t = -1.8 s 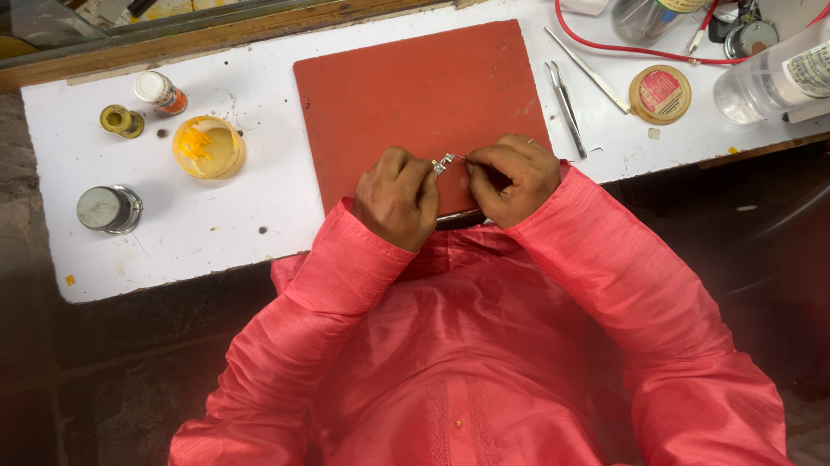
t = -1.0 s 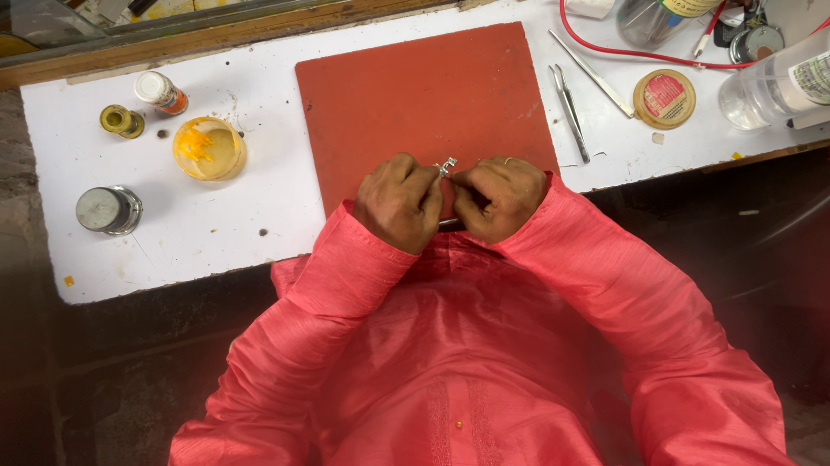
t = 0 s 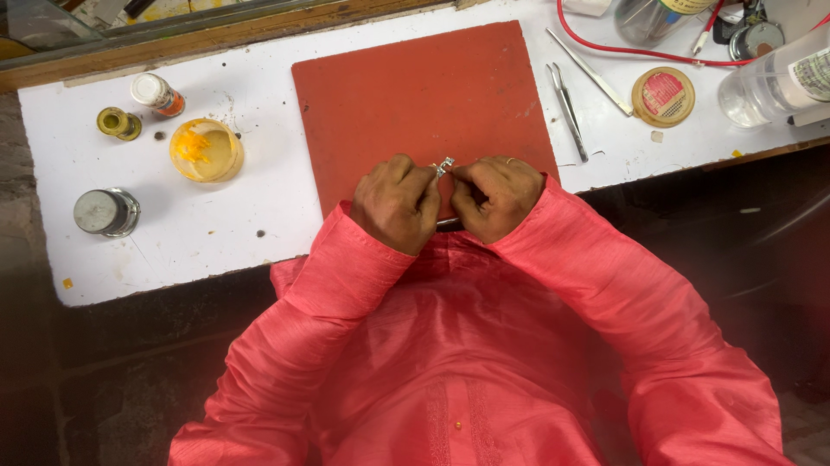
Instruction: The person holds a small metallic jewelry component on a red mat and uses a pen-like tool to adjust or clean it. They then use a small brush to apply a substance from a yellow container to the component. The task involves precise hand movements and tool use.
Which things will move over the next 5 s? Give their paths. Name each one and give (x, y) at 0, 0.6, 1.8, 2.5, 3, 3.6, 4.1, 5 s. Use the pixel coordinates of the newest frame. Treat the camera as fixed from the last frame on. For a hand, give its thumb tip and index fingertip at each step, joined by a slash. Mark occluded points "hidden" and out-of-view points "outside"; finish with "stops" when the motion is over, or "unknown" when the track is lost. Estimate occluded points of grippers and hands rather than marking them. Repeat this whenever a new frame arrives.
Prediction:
small silver jewelry piece: (442, 167) (441, 167) (440, 166) (445, 170) (419, 148) (420, 149) (424, 151) (447, 170)
thin needle-like tool: (449, 173) (448, 175) (450, 172) (484, 167) (465, 162) (449, 239) (446, 221) (472, 152)
left hand: (430, 180)/(429, 181) (430, 182)/(430, 180) (430, 177)/(426, 171) (429, 174)/(435, 160) (401, 149)/(404, 142) (403, 151)/(404, 148) (405, 152)/(406, 148) (439, 173)/(437, 159)
right hand: (462, 179)/(461, 177) (458, 181)/(459, 180) (460, 176)/(463, 174) (501, 158)/(501, 153) (480, 162)/(474, 152) (466, 245)/(461, 241) (465, 217)/(462, 213) (479, 157)/(465, 135)

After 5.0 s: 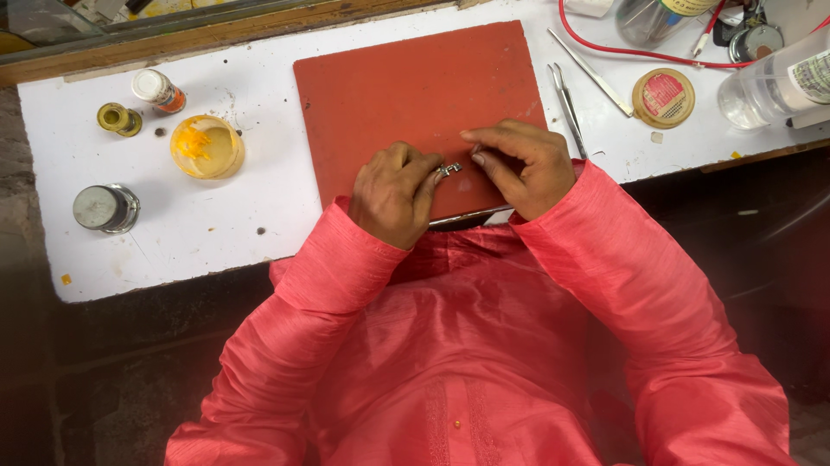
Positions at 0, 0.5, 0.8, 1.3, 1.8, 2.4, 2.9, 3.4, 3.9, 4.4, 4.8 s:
thin needle-like tool: (472, 151) (465, 161) (462, 163) (459, 162) (450, 165) (456, 161) (456, 161) (454, 160) (457, 160) stops
right hand: (479, 157)/(466, 135) (474, 163)/(472, 150) (470, 166)/(468, 147) (468, 165)/(466, 149) (460, 169)/(455, 154) (465, 165)/(462, 149) (465, 164)/(462, 148) (462, 164)/(459, 148) (459, 163)/(452, 139) (458, 172)/(448, 144) (470, 162)/(476, 158)

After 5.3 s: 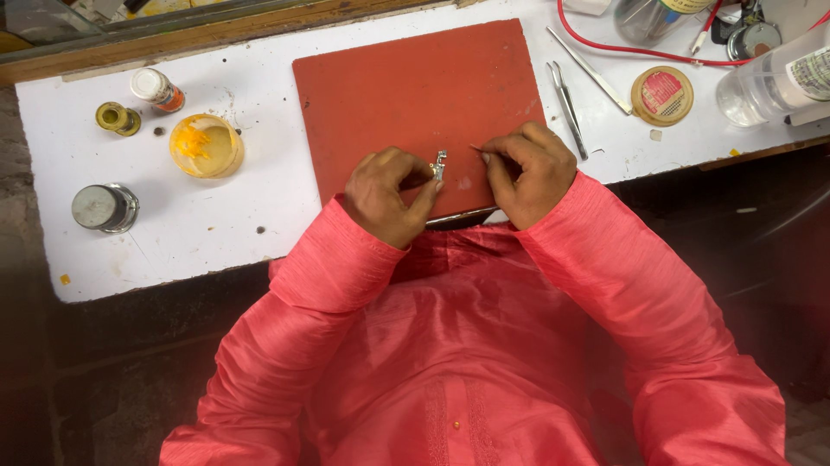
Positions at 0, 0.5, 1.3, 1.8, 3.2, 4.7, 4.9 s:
thin needle-like tool: (476, 149) (458, 155) (451, 166) stops
right hand: (489, 156)/(486, 149) (469, 164)/(465, 145) (459, 167)/(457, 160) stops

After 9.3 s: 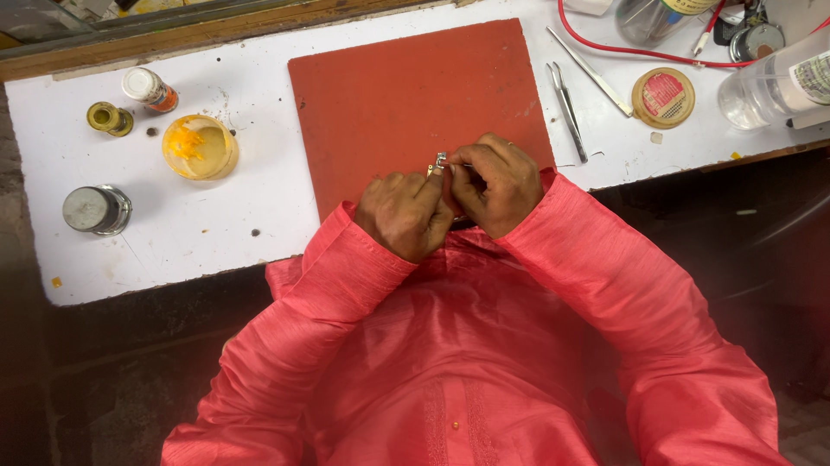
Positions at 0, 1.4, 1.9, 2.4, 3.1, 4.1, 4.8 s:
left hand: (432, 193)/(437, 179) (434, 195)/(435, 183) (435, 194)/(434, 184) (434, 194)/(437, 174) (432, 189)/(434, 181) (435, 188)/(427, 198) (438, 187)/(428, 199)

